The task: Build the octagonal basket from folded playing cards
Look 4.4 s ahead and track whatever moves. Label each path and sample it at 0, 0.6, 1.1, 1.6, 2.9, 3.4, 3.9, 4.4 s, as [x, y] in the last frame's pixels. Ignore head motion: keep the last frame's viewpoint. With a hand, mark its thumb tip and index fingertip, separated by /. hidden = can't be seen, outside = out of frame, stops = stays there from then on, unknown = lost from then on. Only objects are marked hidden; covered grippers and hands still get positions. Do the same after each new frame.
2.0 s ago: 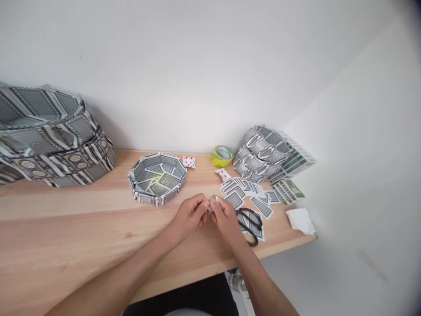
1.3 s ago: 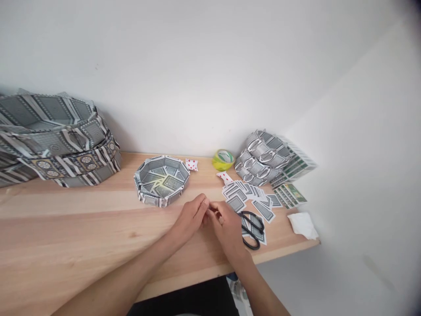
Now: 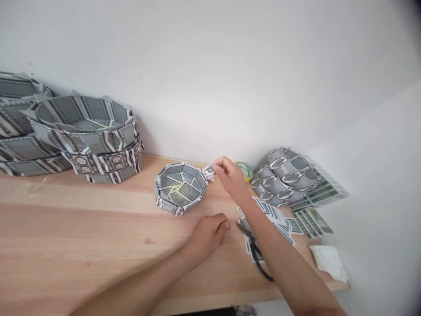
small octagonal playing-card basket: [181, 188] [181, 188] [181, 188] [181, 188] [181, 188] [181, 188] [185, 190] [188, 193]
folded gray playing card: [209, 171] [186, 162] [184, 167] [187, 164] hidden hidden hidden hidden
left hand: [227, 224]/[225, 237] [226, 225]/[225, 238] [225, 227]/[227, 238] [224, 228]/[226, 237] [225, 228]/[225, 237] [234, 226]/[236, 232] [180, 170]/[183, 161] [181, 166]/[184, 169]
right hand: [216, 166]/[214, 170] [188, 158]/[187, 162] [183, 162]/[183, 166] [189, 167]/[185, 164] [187, 165]/[185, 165] [189, 165]/[185, 167] [192, 166]/[188, 164] [195, 165]/[193, 166]

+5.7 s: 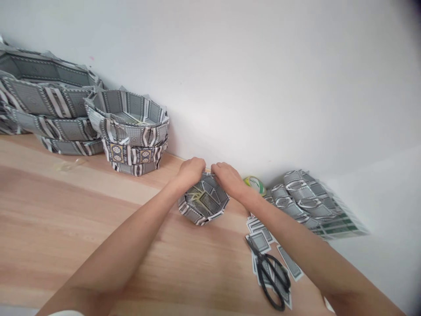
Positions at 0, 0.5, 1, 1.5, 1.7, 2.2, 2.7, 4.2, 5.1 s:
folded gray playing card: hidden hidden hidden [222, 177] [232, 173] [227, 174] [222, 177] [218, 175] [217, 176]
left hand: [199, 172]/[201, 174] [199, 172]/[202, 174] [199, 172]/[202, 174] [200, 173]/[203, 173] [205, 177]/[212, 170] [208, 176]/[208, 179] [206, 179]/[207, 179] [201, 175]/[202, 175] [199, 173]/[201, 178]
right hand: [216, 174]/[213, 175] [217, 176]/[215, 178] [221, 177]/[218, 178] [220, 177]/[220, 179] [228, 173]/[229, 176] [228, 174]/[227, 173] [224, 180]/[222, 177] [215, 175]/[213, 177] [212, 175]/[209, 176]

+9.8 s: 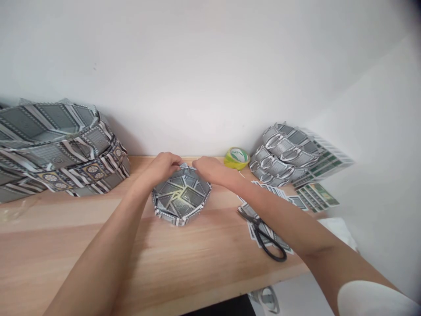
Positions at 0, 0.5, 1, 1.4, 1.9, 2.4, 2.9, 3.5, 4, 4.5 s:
small octagonal playing-card basket: [182, 196] [181, 194] [177, 198] [174, 199] [171, 198] [164, 200] [163, 205] [161, 206] [162, 204] [161, 201]
left hand: [178, 169]/[181, 172] [179, 168]/[182, 172] [183, 171]/[187, 174] [186, 173]/[189, 174] [184, 172]/[188, 169] [187, 227]/[190, 222] [172, 231]/[180, 232] [173, 233]/[186, 227] [169, 231]/[185, 224] [179, 228]/[184, 224]
right hand: [199, 171]/[199, 173] [198, 170]/[197, 171] [206, 180]/[202, 185] [202, 182]/[190, 174] [202, 190]/[195, 181] [199, 217]/[196, 202] [198, 218]/[195, 215] [188, 206]/[186, 208] [192, 204]/[190, 207] [191, 205]/[193, 210]

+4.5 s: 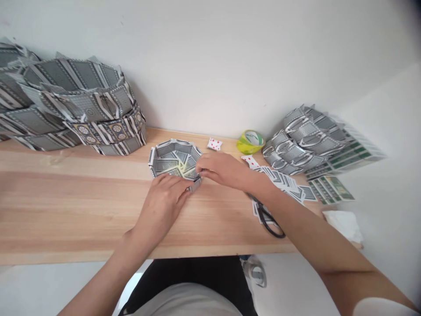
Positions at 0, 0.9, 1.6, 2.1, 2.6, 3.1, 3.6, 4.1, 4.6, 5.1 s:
left hand: [189, 189]/[194, 187] [187, 186]/[194, 186] [188, 186]/[196, 185] [198, 181]/[199, 174] [201, 177]/[202, 174] [202, 173]/[203, 173] [202, 172]/[206, 172] [204, 172]/[207, 173] [206, 173]/[209, 170] [228, 203]/[239, 202]
right hand: [201, 172]/[203, 177] [205, 170]/[203, 175] [215, 175]/[205, 163] [214, 178]/[203, 170] [216, 173]/[206, 168] [216, 177]/[206, 169] [216, 177]/[209, 168] [217, 176]/[208, 168] [218, 175]/[209, 168] [232, 166]/[223, 159]

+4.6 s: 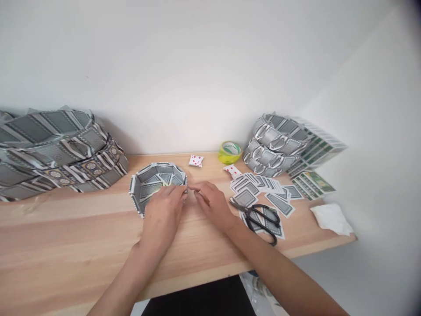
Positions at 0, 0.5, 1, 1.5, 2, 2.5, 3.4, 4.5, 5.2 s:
gray-backed red-suit playing card: [245, 198] [245, 198] [245, 198] [240, 197] [227, 192] [214, 225] [210, 220] [204, 237] [203, 245]
left hand: [183, 195]/[187, 191] [208, 222]/[219, 219] [212, 225]/[219, 226] [209, 226]/[216, 228] [203, 218]/[205, 197] [204, 231]/[206, 235] [202, 218]/[199, 227] [209, 246]/[209, 234] [206, 246]/[209, 248]
right hand: [197, 194]/[187, 189] [209, 183]/[200, 177] [245, 201]/[250, 192] [243, 191]/[250, 194] [241, 192]/[240, 190] [224, 233]/[217, 229] [220, 216]/[221, 223] [211, 254]/[211, 265] [205, 255]/[206, 270]

